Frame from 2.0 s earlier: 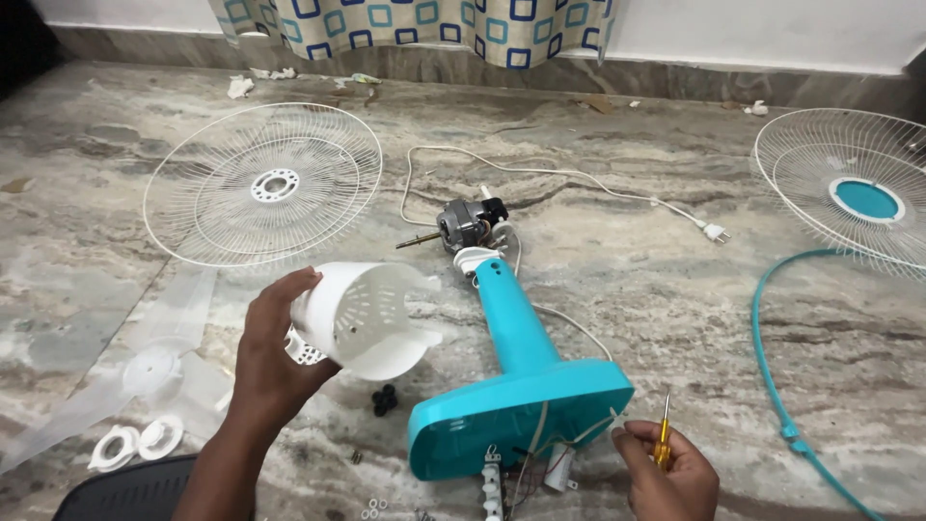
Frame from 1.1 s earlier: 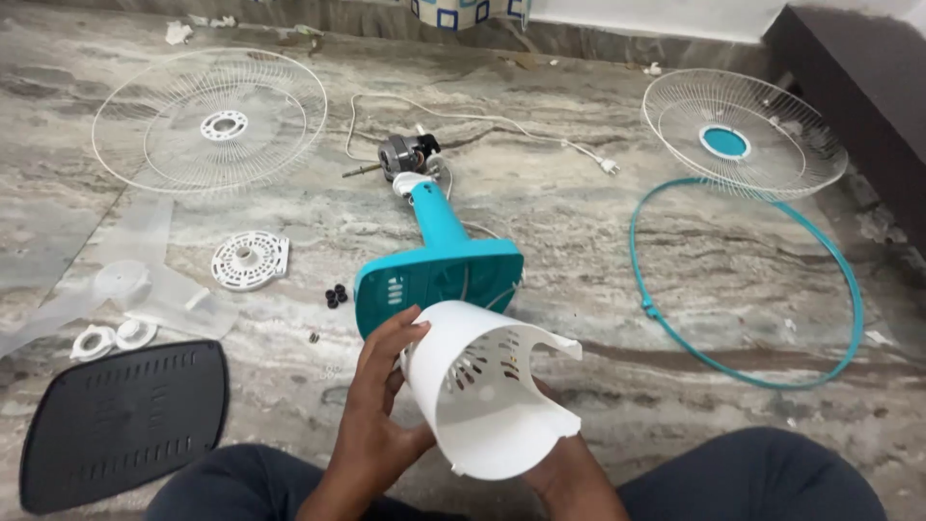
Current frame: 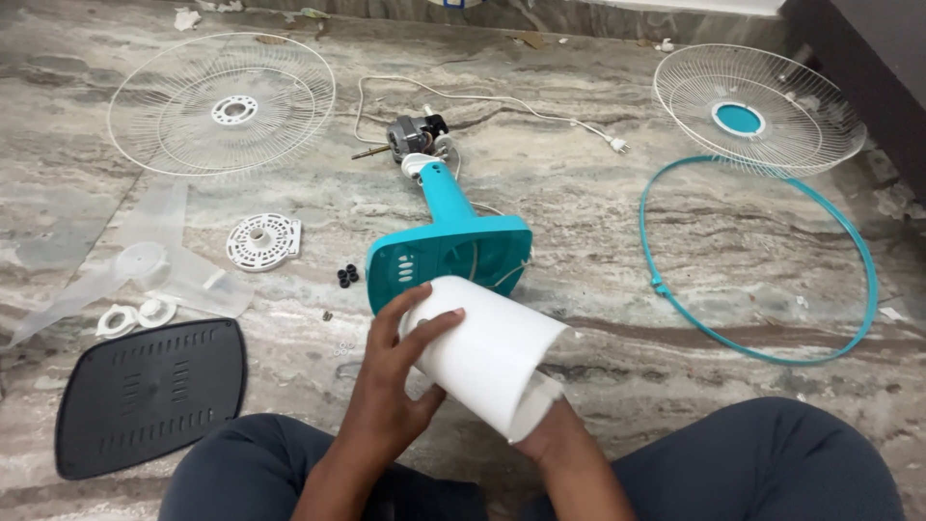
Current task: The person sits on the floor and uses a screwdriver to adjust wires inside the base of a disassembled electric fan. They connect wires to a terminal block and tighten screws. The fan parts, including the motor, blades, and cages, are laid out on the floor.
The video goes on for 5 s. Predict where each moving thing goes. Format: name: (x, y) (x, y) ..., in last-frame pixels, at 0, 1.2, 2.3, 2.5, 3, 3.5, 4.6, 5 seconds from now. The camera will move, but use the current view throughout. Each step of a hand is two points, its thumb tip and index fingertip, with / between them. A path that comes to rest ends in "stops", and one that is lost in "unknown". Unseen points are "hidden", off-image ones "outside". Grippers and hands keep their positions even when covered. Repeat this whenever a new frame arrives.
white plastic motor cover: (482, 356) (337, 237) (266, 206) (301, 163) stops
yellow-handled screwdriver: hidden (499, 405) (484, 496) (492, 484) (490, 431) (486, 391) (451, 372) (452, 368)
left hand: (457, 390)/(463, 317) (362, 303)/(274, 243) (305, 264)/(225, 241) (314, 272)/(232, 234) (370, 370)/(368, 366) (451, 408)/(444, 398) (320, 323)/(322, 318) (312, 321)/(316, 313)
right hand: (502, 337)/(474, 321) (473, 413)/(460, 406) (456, 506)/(453, 512) (460, 496)/(460, 504) (466, 447)/(459, 441) (458, 410)/(457, 401) (429, 385)/(425, 383) (430, 386)/(427, 382)

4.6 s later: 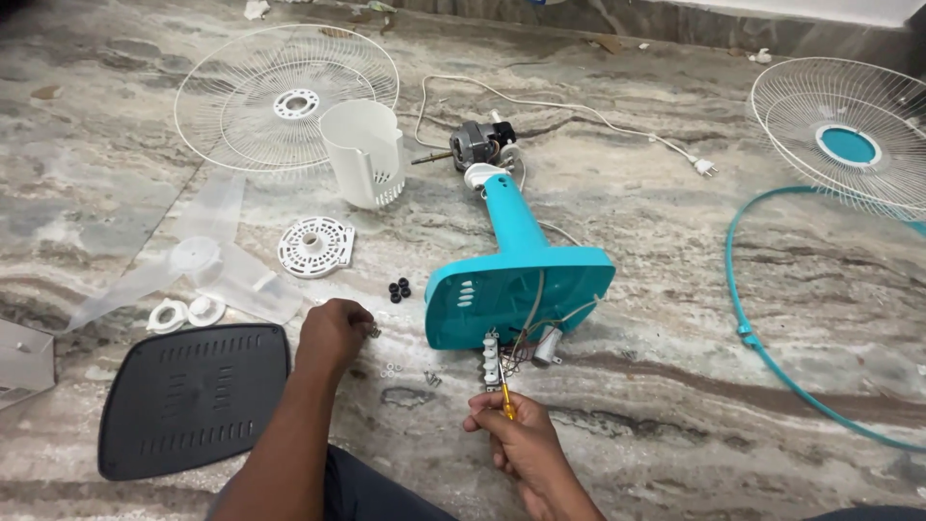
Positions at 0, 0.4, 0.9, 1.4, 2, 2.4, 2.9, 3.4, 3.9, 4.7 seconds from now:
yellow-handled screwdriver: (506, 398) (508, 394) (509, 396) (510, 395) (511, 395) (510, 398) (511, 393) (571, 354) (598, 344) (568, 351)
left hand: (367, 325)/(369, 320) (360, 323)/(364, 314) (380, 336)/(377, 325) (380, 333)/(374, 320) (373, 326)/(369, 316) (374, 319)/(370, 313) (415, 320)/(405, 317) (468, 364)/(461, 359) (496, 392)/(481, 350) (499, 368)/(481, 331)
right hand: (481, 411)/(476, 406) (484, 412)/(479, 405) (485, 413)/(480, 408) (485, 413)/(480, 408) (486, 413)/(481, 407) (487, 414)/(481, 408) (487, 409)/(486, 401) (549, 389)/(543, 355) (595, 371)/(594, 357) (548, 362)/(553, 351)

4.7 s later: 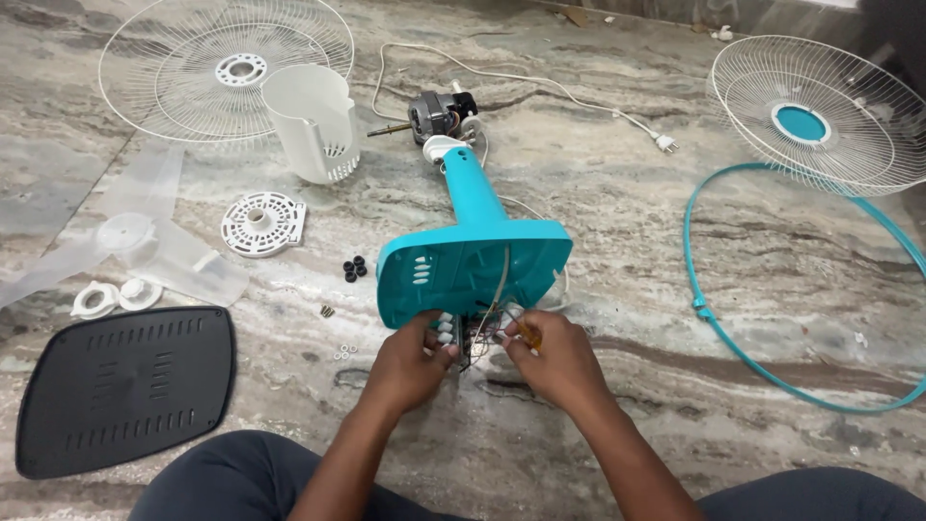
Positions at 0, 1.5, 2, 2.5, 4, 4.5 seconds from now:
yellow-handled screwdriver: (527, 331) (519, 337) (519, 324) (498, 303) stops
push-button switch block: (450, 331) (474, 319) (469, 309) (450, 287) stops
left hand: (457, 350)/(440, 312) (404, 294)/(364, 265) (400, 299)/(400, 259) (405, 300)/(408, 261) (439, 301)/(416, 266) (437, 302)/(418, 264)
right hand: (506, 342)/(512, 331) (470, 330)/(480, 313) (467, 318)/(480, 303) (447, 299)/(463, 286) stops

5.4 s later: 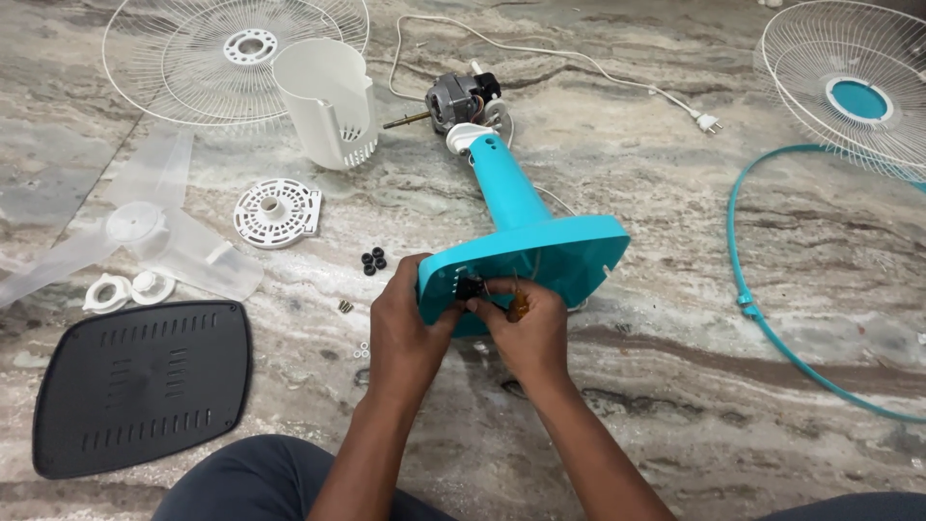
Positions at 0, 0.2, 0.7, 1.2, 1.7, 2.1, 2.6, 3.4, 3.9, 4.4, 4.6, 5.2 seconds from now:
yellow-handled screwdriver: (518, 300) (518, 299) (510, 303) (506, 307) (506, 308) (507, 307) (506, 310) (574, 311) (561, 323) (559, 321) (584, 308) (642, 304)
left hand: (459, 302)/(438, 264) (456, 303)/(436, 263) (455, 310)/(422, 284) (453, 307)/(423, 287) (441, 305)/(421, 287) (447, 309)/(420, 286) (453, 313)/(418, 281) (458, 318)/(410, 284) (455, 323)/(409, 287) (451, 326)/(412, 286) stops
right hand: (471, 299)/(481, 290) (471, 306)/(485, 288) (465, 316)/(479, 303) (463, 312)/(478, 305) (473, 311)/(483, 296) (474, 309)/(483, 296) (468, 313)/(488, 286) (535, 306)/(536, 302) (533, 329)/(536, 324) (528, 325)/(530, 318) (549, 316)/(549, 308) (621, 314)/(623, 312)

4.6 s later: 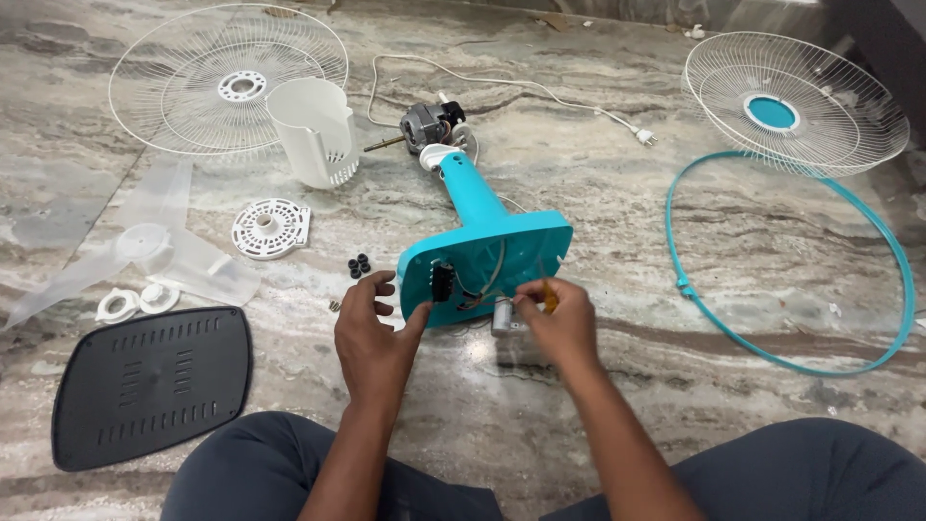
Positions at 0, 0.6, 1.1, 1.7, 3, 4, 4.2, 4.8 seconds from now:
yellow-handled screwdriver: (548, 292) (602, 290) (582, 297) (588, 284) (496, 270) (491, 271) (487, 273) (467, 282)
left hand: (428, 308)/(393, 276) (427, 305)/(394, 276) (426, 304)/(395, 276) (433, 292)/(389, 252) (432, 276)/(399, 257) stops
right hand: (518, 301)/(519, 295) (584, 299)/(587, 298) (577, 312)/(576, 309) (573, 280)/(576, 278) (449, 270)/(452, 270) (449, 267)/(452, 266) stops

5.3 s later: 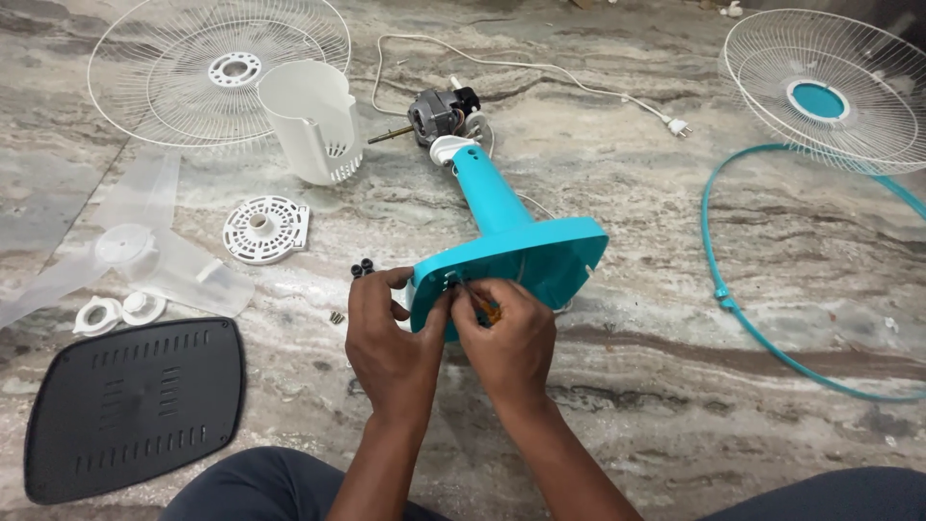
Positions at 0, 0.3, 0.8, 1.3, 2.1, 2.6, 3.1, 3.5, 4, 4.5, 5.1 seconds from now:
yellow-handled screwdriver: (486, 307) (462, 311) (480, 311) (488, 304) (486, 304) (472, 309) stops
left hand: (448, 294)/(410, 277) (443, 304)/(411, 281) (442, 304)/(406, 276) (447, 314)/(411, 263) (446, 308)/(412, 266) stops

